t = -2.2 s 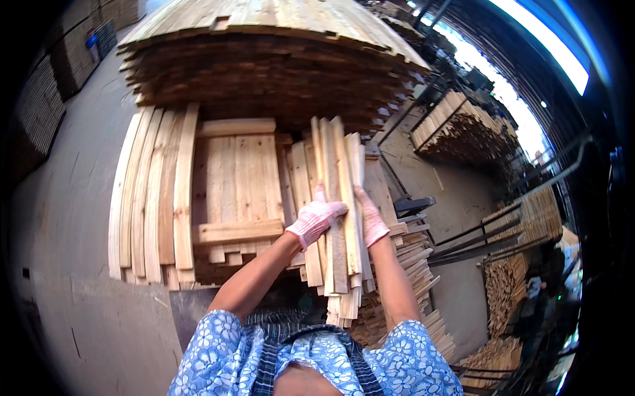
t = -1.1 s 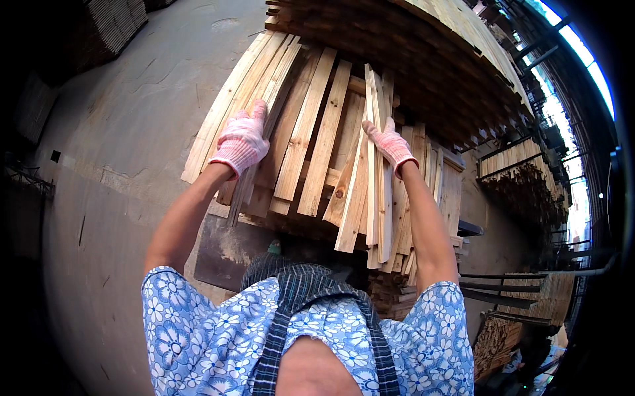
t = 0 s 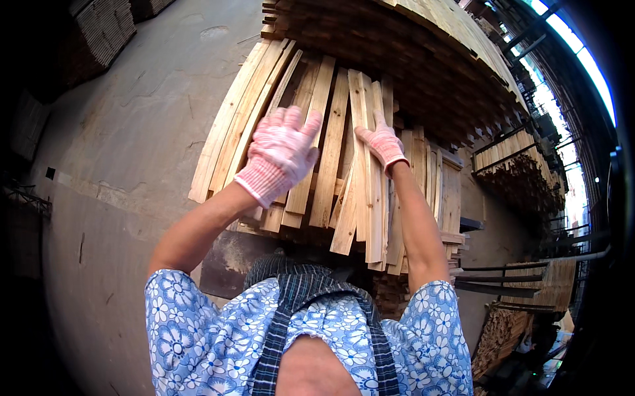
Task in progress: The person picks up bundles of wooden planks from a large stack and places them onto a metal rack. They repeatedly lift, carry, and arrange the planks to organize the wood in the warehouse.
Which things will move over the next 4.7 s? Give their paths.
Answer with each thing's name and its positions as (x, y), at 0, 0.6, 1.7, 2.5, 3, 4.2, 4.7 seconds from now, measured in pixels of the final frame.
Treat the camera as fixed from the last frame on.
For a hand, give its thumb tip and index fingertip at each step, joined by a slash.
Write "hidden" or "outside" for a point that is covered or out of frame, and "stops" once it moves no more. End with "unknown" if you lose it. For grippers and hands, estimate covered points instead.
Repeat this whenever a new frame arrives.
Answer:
bundle of pale wooden planks: (371, 166) (378, 170) (377, 166) (407, 176) (421, 215) hidden hidden
left hand: (308, 150)/(311, 113) (343, 153)/(342, 127) (363, 139)/(365, 121) (372, 154)/(361, 141) (357, 137)/(346, 121) (248, 129)/(237, 108) (271, 134)/(256, 112)
right hand: (357, 129)/(379, 111) (368, 132)/(391, 117) (375, 123)/(399, 113) (408, 149)/(427, 138) (422, 194)/(435, 186) (350, 115)/(366, 108) (274, 93)/(283, 90)

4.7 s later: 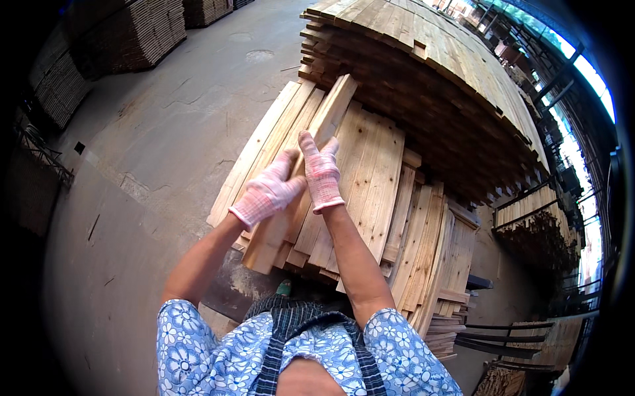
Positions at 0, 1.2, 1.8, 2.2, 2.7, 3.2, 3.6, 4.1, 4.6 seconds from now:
thin stack of pale wooden slats: hidden (240, 158) (285, 147) (308, 170) (305, 166) (315, 175) (321, 175) (208, 148) (209, 152)
orange-tinted wooden plank: (301, 170) (405, 215) (401, 220) stops
knotty wooden plank: hidden hidden hidden (447, 280) (456, 285) (450, 264) (411, 225) (414, 229) (414, 229)
left hand: (302, 177)/(293, 151) (260, 125)/(260, 122) (290, 142)/(297, 123) (307, 167)/(316, 150) (302, 167)/(316, 152) (317, 172)/(326, 156) (328, 176)/(333, 161) (224, 126)/(224, 121) (231, 126)/(231, 115)
right hand: (312, 137)/(322, 134) (405, 192)/(414, 187) (430, 253)/(447, 254) (439, 255)/(446, 251) (449, 269)/(463, 260) (438, 238)/(455, 219) (403, 175)/(415, 169) (431, 211)/(431, 205) (431, 235)/(444, 231)

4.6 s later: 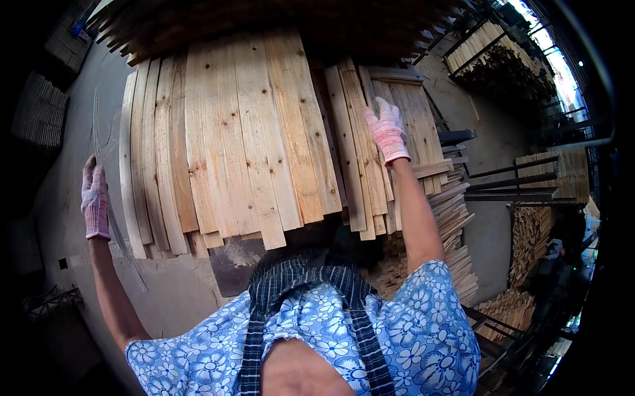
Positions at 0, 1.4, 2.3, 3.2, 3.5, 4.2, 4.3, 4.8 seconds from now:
thin stack of pale wooden slats: (104, 198) (337, 149) (216, 174) (233, 241) (234, 244) (226, 277) (215, 284) (213, 252)
thin stack of tan wooden slats: hidden (361, 141) (371, 114) (207, 105) (198, 82) (197, 51) (199, 51) (193, 50)
left hand: (101, 163)/(98, 153) (345, 144)/(315, 122) (226, 151)/(194, 129) (243, 243)/(229, 232) (249, 242)/(232, 227) (223, 275)/(234, 264) (213, 276)/(225, 266) (227, 242)/(225, 233)
right hand: (360, 116)/(377, 103) (351, 145)/(370, 126) (358, 112)/(366, 80) (240, 117)/(222, 87) (237, 89)/(215, 63) (191, 64)/(178, 49) (191, 63)/(178, 49) (192, 54)/(187, 41)

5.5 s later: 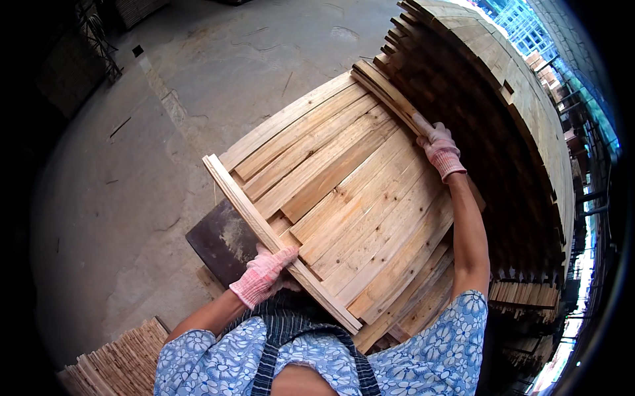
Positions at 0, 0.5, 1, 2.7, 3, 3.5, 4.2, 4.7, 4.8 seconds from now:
thin stack of pale wooden slats: (276, 247) (284, 241) (284, 243) (311, 203) stops
thin stack of tan wooden slats: (422, 129) (414, 117) (423, 136) stops
small bunch of pale planks: hidden hidden hidden (419, 296) (404, 300) (433, 287) (355, 166) (335, 144) (316, 123)
small bunch of tan planks: hidden hidden hidden (447, 309) (447, 309) (447, 309) (439, 314) (428, 252) (410, 227)
left hand: (292, 248)/(290, 247) (297, 249)/(284, 243) (292, 248)/(294, 245) (384, 193)/(395, 152) (383, 357)/(411, 334) (418, 318)/(422, 282) (339, 194)/(346, 153) (341, 161)/(360, 122) (325, 140)/(346, 103)
right hand: (418, 140)/(412, 118) (419, 135)/(414, 113) (363, 253)/(359, 226) (418, 286)/(439, 285) (408, 290)/(428, 284) (458, 285)/(468, 266) (433, 314)/(457, 305) (431, 240)/(455, 211) (412, 207)/(440, 185)

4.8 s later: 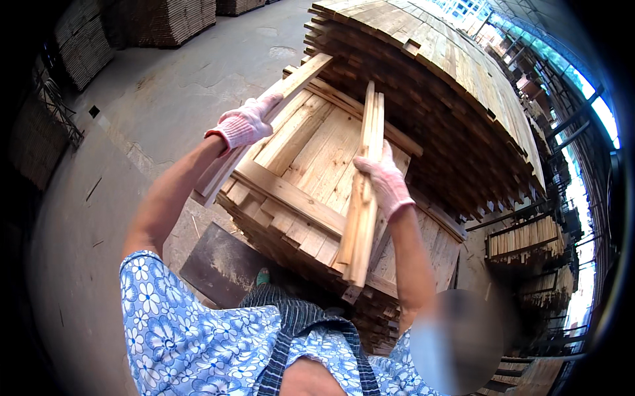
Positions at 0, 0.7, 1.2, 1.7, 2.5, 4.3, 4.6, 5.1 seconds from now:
small bunch of pale planks: (258, 121) (243, 120) (241, 124) (244, 120) (237, 115) (250, 109) stops
small bunch of tan planks: (364, 183) (322, 164) (258, 135) (272, 150) (258, 131) (267, 123) stops
left hand: (268, 131)/(278, 99) (256, 109)/(249, 101) (255, 105)/(249, 105) (256, 108)/(249, 107) (240, 104)/(236, 95) (236, 111)/(222, 90) (318, 234)/(336, 199) (412, 279)/(416, 267)
right hand: (355, 161)/(380, 141) (312, 139)/(339, 115) (261, 101)/(288, 92) (289, 111)/(298, 101) (278, 109)/(284, 98) (273, 114)/(281, 116) (434, 258)/(448, 255) (423, 293)/(431, 297)

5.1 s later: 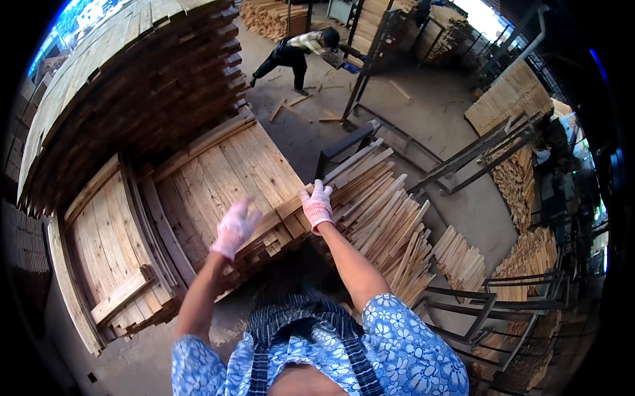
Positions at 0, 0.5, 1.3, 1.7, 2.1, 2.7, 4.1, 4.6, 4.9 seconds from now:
large bundle of mixed wooden planks: hidden hidden (391, 230) (391, 230) (387, 233) (391, 234) (388, 211) (316, 184) (252, 186)
left hand: (258, 212)/(251, 196) (219, 151)/(213, 127) (327, 207)/(338, 182) (356, 278)/(356, 269) (362, 255)/(347, 240) (365, 263)/(350, 242) (376, 254)/(364, 233) (339, 241)/(290, 229) (250, 237)/(224, 230)
right hand: (302, 191)/(317, 182) (301, 203)/(318, 191) (359, 251)/(356, 255) (372, 269)/(377, 271) (394, 248)/(400, 257) (375, 265)/(387, 262) (401, 246)/(389, 245) (353, 190)/(331, 193) (269, 199)/(288, 175)

